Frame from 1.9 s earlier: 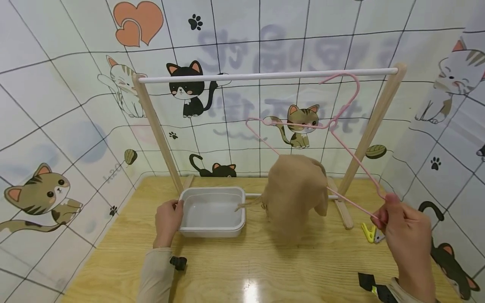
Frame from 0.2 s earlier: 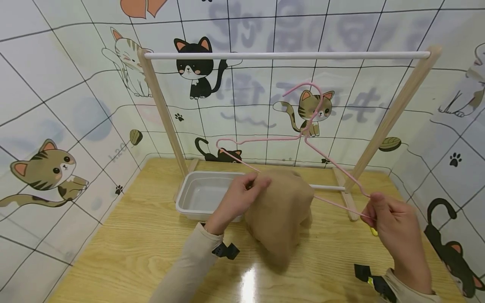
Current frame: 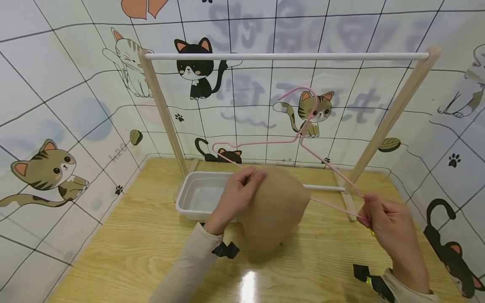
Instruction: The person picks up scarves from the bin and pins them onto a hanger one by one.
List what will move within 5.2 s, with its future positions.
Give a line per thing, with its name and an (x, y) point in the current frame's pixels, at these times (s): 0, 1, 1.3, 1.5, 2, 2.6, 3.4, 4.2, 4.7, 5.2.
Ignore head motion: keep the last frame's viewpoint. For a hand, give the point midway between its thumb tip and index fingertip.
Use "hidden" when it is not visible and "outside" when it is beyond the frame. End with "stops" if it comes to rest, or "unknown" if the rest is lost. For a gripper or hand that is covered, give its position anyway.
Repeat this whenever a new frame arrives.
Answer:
pink wire hanger: (299, 141) (291, 145) (286, 147) (289, 145) (286, 142) (283, 141) (280, 142) (284, 139) (284, 141) (277, 145)
tan fringed scarf: (274, 210) (267, 212) (275, 221) (277, 220) (260, 213) (290, 225) (283, 228) (274, 230) (276, 224) (278, 226)
left hand: (264, 180) (249, 167) (250, 177) (264, 188) (301, 199) (292, 186) (303, 202) (291, 194) (285, 188) (292, 187)
right hand: (372, 209) (368, 211) (367, 210) (366, 210) (360, 207) (354, 206) (353, 206) (356, 206) (356, 206) (346, 205)

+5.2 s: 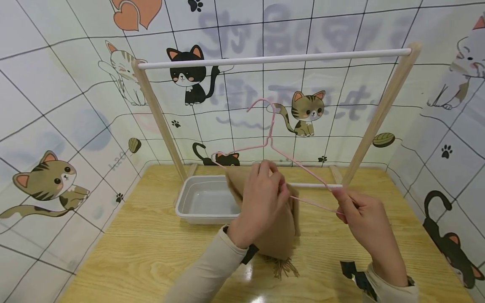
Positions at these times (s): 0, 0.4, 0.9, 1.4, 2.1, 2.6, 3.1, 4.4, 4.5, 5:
pink wire hanger: (269, 145) (269, 144) (277, 141) (277, 145) (271, 149) (268, 151) (270, 151) (279, 151) (281, 150) (275, 155)
tan fringed scarf: (273, 225) (275, 228) (276, 221) (277, 222) (277, 225) (275, 229) (278, 232) stops
left hand: (286, 186) (307, 200) (279, 192) (287, 194) (290, 196) (315, 210) (322, 210) (270, 200) (275, 200) (278, 196)
right hand: (339, 201) (342, 202) (352, 202) (356, 200) (349, 201) (348, 203) (351, 203) (363, 204) (364, 204) (361, 206)

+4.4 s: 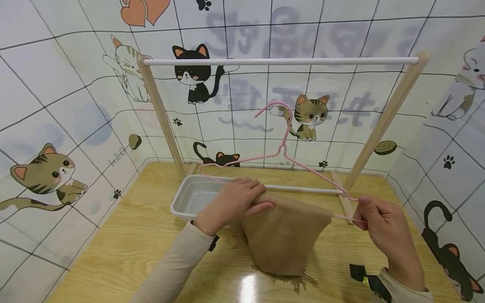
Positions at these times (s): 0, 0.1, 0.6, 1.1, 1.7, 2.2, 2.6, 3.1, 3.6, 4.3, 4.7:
pink wire hanger: (282, 154) (284, 152) (278, 157) (279, 158) (291, 157) (289, 158) (284, 163) (279, 167) (273, 168) (265, 163) (262, 164)
tan fringed scarf: (282, 232) (283, 232) (280, 233) (282, 235) (282, 231) (281, 231) (280, 234) (277, 237) (274, 239) (268, 236) (264, 234)
left hand: (271, 202) (276, 203) (280, 199) (280, 200) (239, 185) (214, 169) (220, 170) (226, 188) (220, 194) (207, 193) (202, 194)
right hand: (366, 210) (366, 210) (363, 213) (364, 213) (375, 213) (373, 213) (368, 213) (363, 214) (355, 212) (382, 200) (388, 199)

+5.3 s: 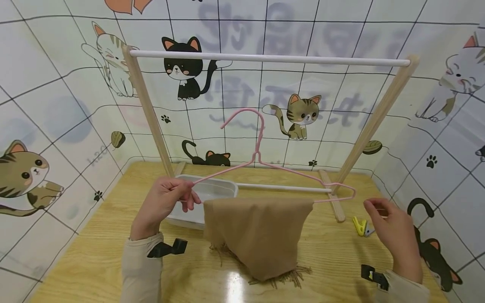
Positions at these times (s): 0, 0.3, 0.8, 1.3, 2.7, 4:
yellow clothespin: (360, 226) (360, 226) (360, 226) (360, 222) (356, 226) (372, 215)
right hand: (371, 202) (367, 206) (365, 212) (364, 217) (362, 228) (375, 208)

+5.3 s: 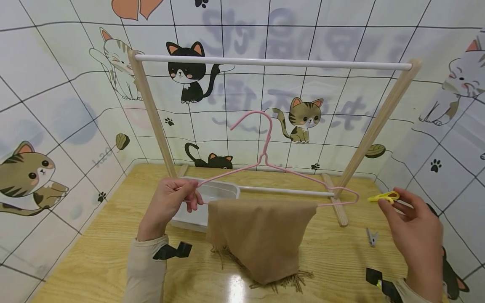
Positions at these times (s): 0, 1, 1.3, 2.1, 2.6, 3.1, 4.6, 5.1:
pink wire hanger: (263, 162) (266, 163) (267, 163) (270, 163) (271, 162) (276, 161) (285, 163) (287, 164)
yellow clothespin: (385, 198) (377, 194) (375, 194) (344, 196) (326, 197) (309, 199) (249, 203) (238, 202)
left hand: (198, 193) (197, 191) (198, 191) (200, 190) (201, 189) (202, 188) (209, 189) (210, 189)
right hand: (393, 194) (387, 191) (386, 191) (355, 195) (336, 198) (318, 201) (257, 204) (247, 201)

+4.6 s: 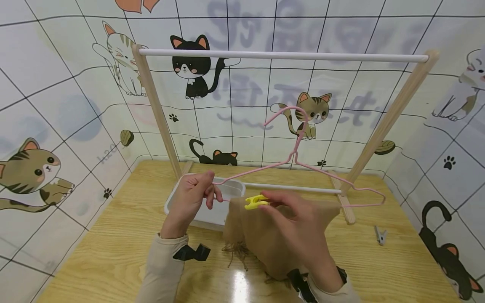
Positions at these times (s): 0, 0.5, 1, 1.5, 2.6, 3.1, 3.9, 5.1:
yellow clothespin: (256, 202) (244, 201) (239, 202) (236, 198) (234, 194) stops
right hand: (264, 203) (254, 200) (245, 198) (239, 194) (266, 194) (313, 192) (405, 185) (397, 202)

